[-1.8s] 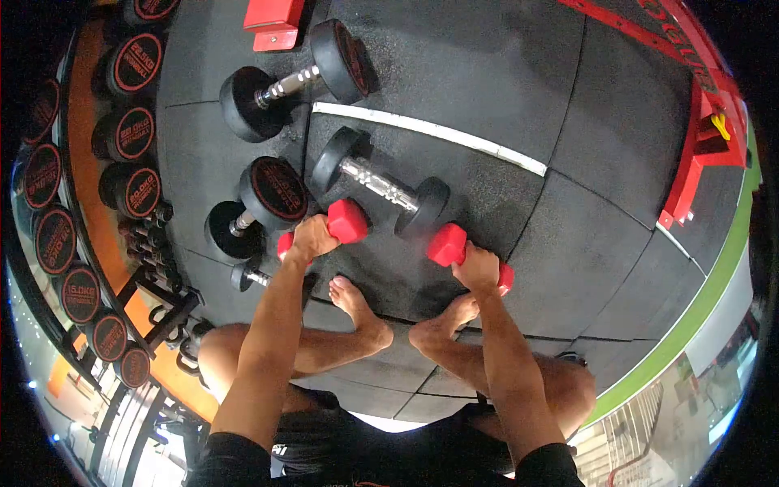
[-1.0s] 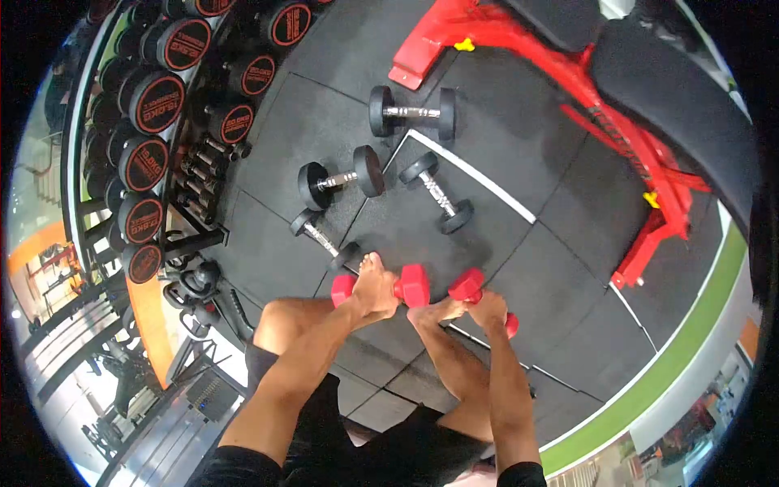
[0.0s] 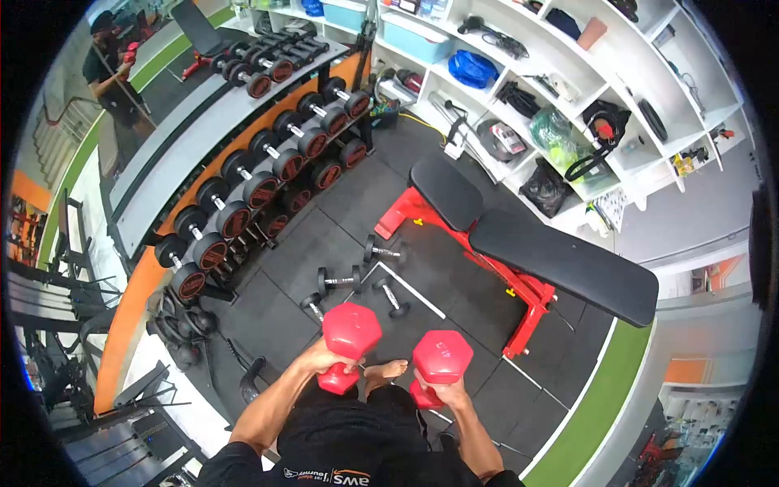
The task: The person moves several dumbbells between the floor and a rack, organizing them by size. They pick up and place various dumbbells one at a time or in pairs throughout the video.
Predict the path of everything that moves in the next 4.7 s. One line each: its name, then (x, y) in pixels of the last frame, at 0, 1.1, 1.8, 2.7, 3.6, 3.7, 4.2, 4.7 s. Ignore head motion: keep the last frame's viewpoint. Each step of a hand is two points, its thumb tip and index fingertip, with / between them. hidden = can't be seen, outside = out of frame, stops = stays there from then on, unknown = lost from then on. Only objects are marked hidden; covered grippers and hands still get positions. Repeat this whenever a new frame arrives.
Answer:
red hex dumbbell: (346, 347) (284, 456) (154, 447) (114, 356) (91, 242) (90, 233) (103, 168) (157, 90)
red hex dumbbell: (436, 368) (352, 443) (148, 440) (114, 328) (100, 207) (98, 196) (122, 139) (189, 62)
left hand: (355, 364)/(359, 353) (295, 456)/(297, 436) (142, 432)/(141, 421) (107, 350)/(106, 338) (97, 245)/(94, 226) (98, 236)/(92, 216) (102, 179)/(108, 159) (167, 90)/(165, 81)
right hand: (419, 374)/(424, 372) (345, 470)/(314, 443) (163, 461)/(142, 442) (122, 361)/(110, 338) (94, 228)/(96, 213) (92, 216)/(95, 202) (114, 152)/(121, 140) (180, 72)/(182, 68)

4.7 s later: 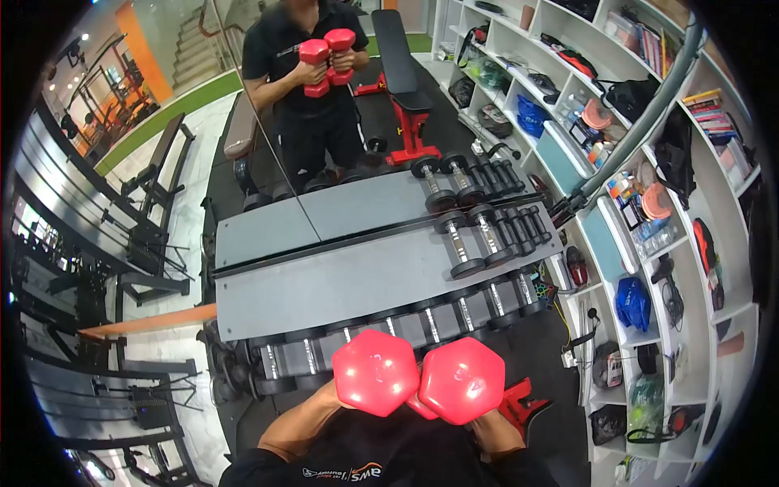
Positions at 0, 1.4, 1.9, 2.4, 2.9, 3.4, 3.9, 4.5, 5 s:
red hex dumbbell: (376, 373) (397, 304) (387, 311) (385, 306) (393, 282) (400, 265) stops
red hex dumbbell: (458, 381) (451, 258) (428, 245) (426, 247) (427, 243) (427, 240) (428, 241) (426, 244) (425, 249)
left hand: (399, 399)/(400, 375) (415, 304)/(408, 290) (402, 304)/(394, 295) (400, 304)/(392, 293) (405, 275)/(400, 269) (408, 250)/(407, 254) (411, 247)/(411, 252) (413, 249)/(389, 255) (405, 269)/(388, 260)
right hand: (436, 394)/(436, 360) (434, 279)/(435, 272) (416, 250)/(421, 251) stops

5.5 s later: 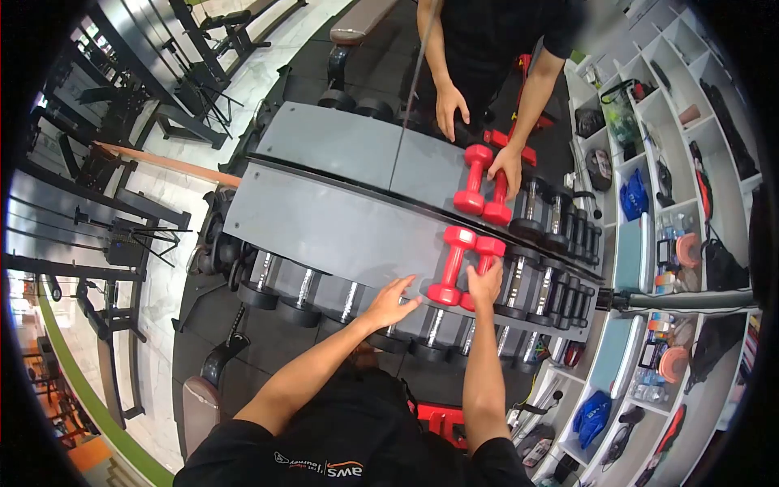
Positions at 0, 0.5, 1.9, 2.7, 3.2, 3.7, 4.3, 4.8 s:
left hand: (419, 300)/(414, 275) (336, 310)/(337, 289) (266, 455)/(262, 437) outside/(267, 474) outside outside/(324, 485) outside outside
right hand: (470, 266)/(495, 258) (365, 330)/(380, 299) (288, 433)/(278, 431) (263, 470)/(258, 465) (248, 467)/(249, 462) (252, 466)/(255, 464) (244, 485)/(247, 482) (212, 477)/(221, 478)

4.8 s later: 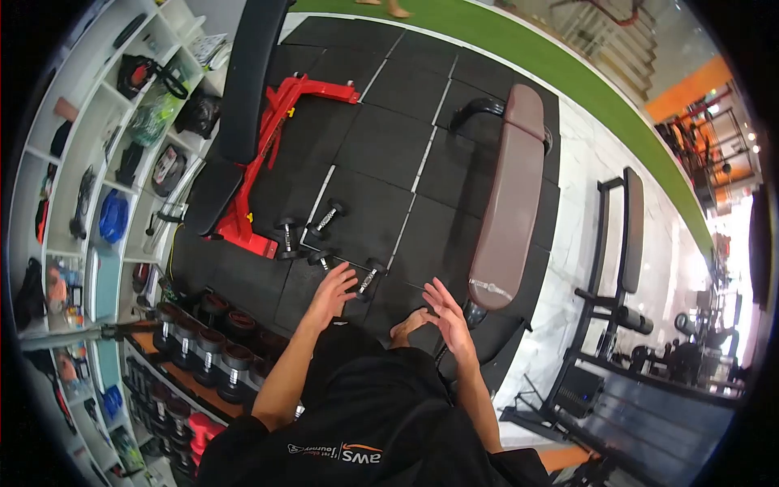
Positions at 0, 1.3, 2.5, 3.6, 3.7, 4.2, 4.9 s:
left hand: (341, 275)/(347, 264) (308, 249)/(309, 241) (357, 285)/(356, 281) (350, 275)/(361, 283) (351, 276)/(362, 286) (361, 272)/(371, 283) (359, 279)/(362, 279)
right hand: (438, 306)/(436, 279) (360, 196)/(344, 191) (348, 196)/(335, 203) (310, 216)/(308, 216) (317, 219)/(314, 217) (329, 225)/(323, 219) (327, 227)/(328, 222)

